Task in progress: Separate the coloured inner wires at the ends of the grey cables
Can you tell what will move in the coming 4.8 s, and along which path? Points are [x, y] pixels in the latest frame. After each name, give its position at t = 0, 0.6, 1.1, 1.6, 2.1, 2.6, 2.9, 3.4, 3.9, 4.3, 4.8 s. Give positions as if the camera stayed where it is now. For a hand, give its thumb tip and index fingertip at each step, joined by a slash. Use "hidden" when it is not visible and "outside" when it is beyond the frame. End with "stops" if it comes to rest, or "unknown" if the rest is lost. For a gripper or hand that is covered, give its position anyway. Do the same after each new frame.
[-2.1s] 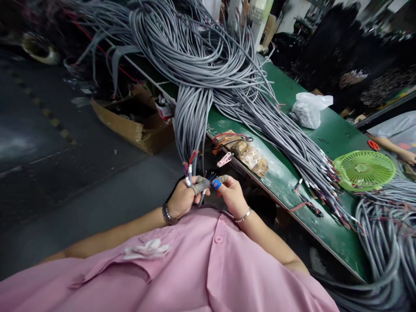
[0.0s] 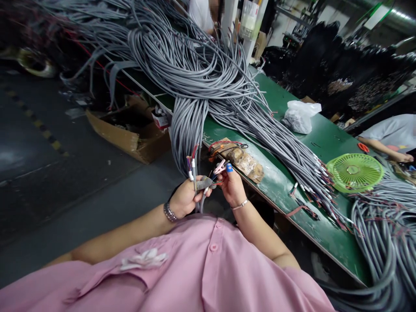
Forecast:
grey cable with coloured inner wires: [193, 176] [195, 176] [191, 178] [192, 177] [187, 179] [189, 177] [190, 178] [184, 180] [186, 179] [187, 177] [187, 181]

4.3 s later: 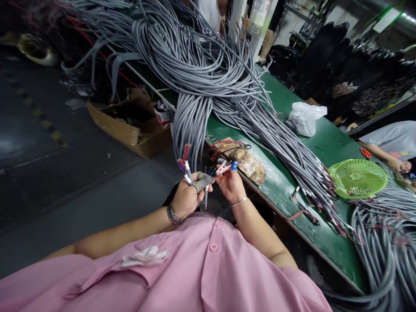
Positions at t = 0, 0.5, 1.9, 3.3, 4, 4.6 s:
grey cable with coloured inner wires: [188, 177] [189, 181] [195, 186] [197, 174] [191, 176] [193, 176]
left hand: [210, 179]/[209, 184] [210, 182]/[209, 187] [213, 193]/[210, 200] [212, 181]/[213, 187] stops
right hand: [233, 162]/[222, 166] [235, 164]/[219, 172] [211, 187]/[213, 187] [233, 161]/[220, 166] [229, 166]/[223, 169] [233, 164]/[222, 168]

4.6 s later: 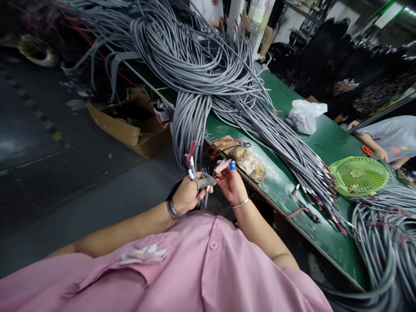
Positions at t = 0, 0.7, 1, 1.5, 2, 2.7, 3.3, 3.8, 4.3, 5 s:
grey cable with coloured inner wires: [192, 174] [194, 184] [188, 181] [190, 174] [193, 174] [190, 174] [190, 182] [193, 180] [194, 183] [188, 179]
left hand: [212, 180]/[211, 184] [213, 191]/[211, 198] [208, 186]/[208, 191] [211, 180]/[212, 184] [213, 182]/[213, 185] [211, 179]/[211, 183] [210, 186]/[209, 192] [211, 186]/[210, 190] [212, 189]/[209, 195] [206, 184]/[208, 189]
right hand: [232, 161]/[221, 167] [213, 184]/[215, 185] [215, 182]/[216, 184] [232, 163]/[222, 171] [233, 159]/[221, 164] [230, 160]/[221, 165] [218, 177]/[217, 181] [222, 183]/[220, 182] [214, 184]/[215, 183] [211, 178]/[215, 183]

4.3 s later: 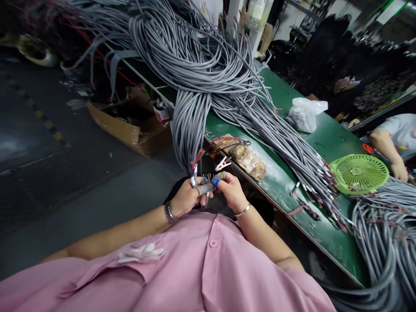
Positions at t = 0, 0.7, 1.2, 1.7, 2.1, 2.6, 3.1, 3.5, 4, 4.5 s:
grey cable with coloured inner wires: [194, 181] [188, 177] [188, 179] [185, 177] [184, 174] [193, 180] [185, 175] [193, 168] [195, 169] [190, 170]
left hand: [213, 187]/[210, 193] [206, 182]/[208, 187] [207, 184]/[207, 188] [206, 180]/[206, 184] [204, 179]/[205, 182] [211, 186]/[210, 189] [206, 180]/[207, 184] [211, 175]/[213, 180] [210, 176]/[213, 182] [209, 176]/[211, 179]
right hand: [215, 182]/[216, 181] [211, 176]/[215, 181] [213, 178]/[213, 179] [214, 180]/[215, 182] [215, 180]/[215, 180] [214, 178]/[216, 180] [226, 172]/[222, 178] [233, 160]/[221, 164] [233, 159]/[222, 163] [230, 161]/[223, 166]

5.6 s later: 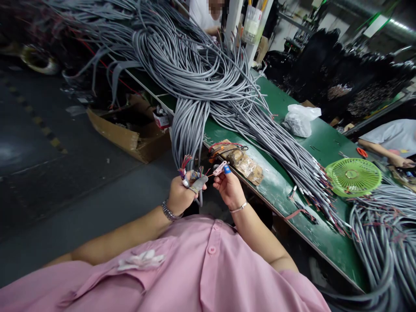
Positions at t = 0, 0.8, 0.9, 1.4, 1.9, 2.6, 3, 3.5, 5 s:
grey cable with coloured inner wires: [187, 182] [194, 183] [193, 183] [194, 186] [187, 189] [140, 181] [148, 181] [193, 202] [163, 186]
grey cable with coloured inner wires: hidden hidden hidden hidden [204, 191] [213, 201] [209, 202] [208, 201] [211, 202]
left hand: [206, 180]/[205, 181] [210, 182]/[207, 182] [210, 182]/[205, 184] [213, 189]/[214, 182] [204, 201]/[211, 189] [162, 179]/[169, 170] [167, 177]/[175, 172] [210, 210]/[211, 212] [177, 187]/[190, 185]
right hand: [226, 166]/[219, 169] [228, 163]/[221, 168] [231, 163]/[220, 168] [232, 176]/[226, 179] [212, 191]/[211, 188] [221, 190]/[219, 193] [214, 194]/[214, 199] [207, 191]/[205, 190] [217, 195]/[211, 196]

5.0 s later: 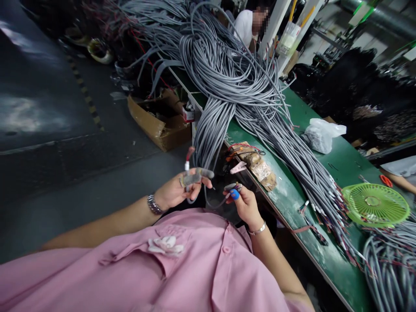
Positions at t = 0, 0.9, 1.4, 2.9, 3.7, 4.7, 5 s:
grey cable with coloured inner wires: [188, 173] [209, 183] [211, 183] [210, 181] [209, 181] [206, 178] [206, 178]
grey cable with coloured inner wires: [226, 198] [229, 195] [227, 196] [219, 188] [218, 186] stops
left hand: [200, 177]/[210, 178] [216, 175]/[226, 185] [220, 187]/[213, 201] [223, 186]/[219, 189] [221, 185]/[216, 190] [220, 181]/[215, 185] [220, 182]/[215, 185]
right hand: [232, 192]/[226, 192] [233, 191]/[232, 190] [232, 190]/[230, 190] [226, 181]/[228, 184] [225, 181]/[226, 182] [228, 182]/[227, 185] [236, 179]/[233, 181]

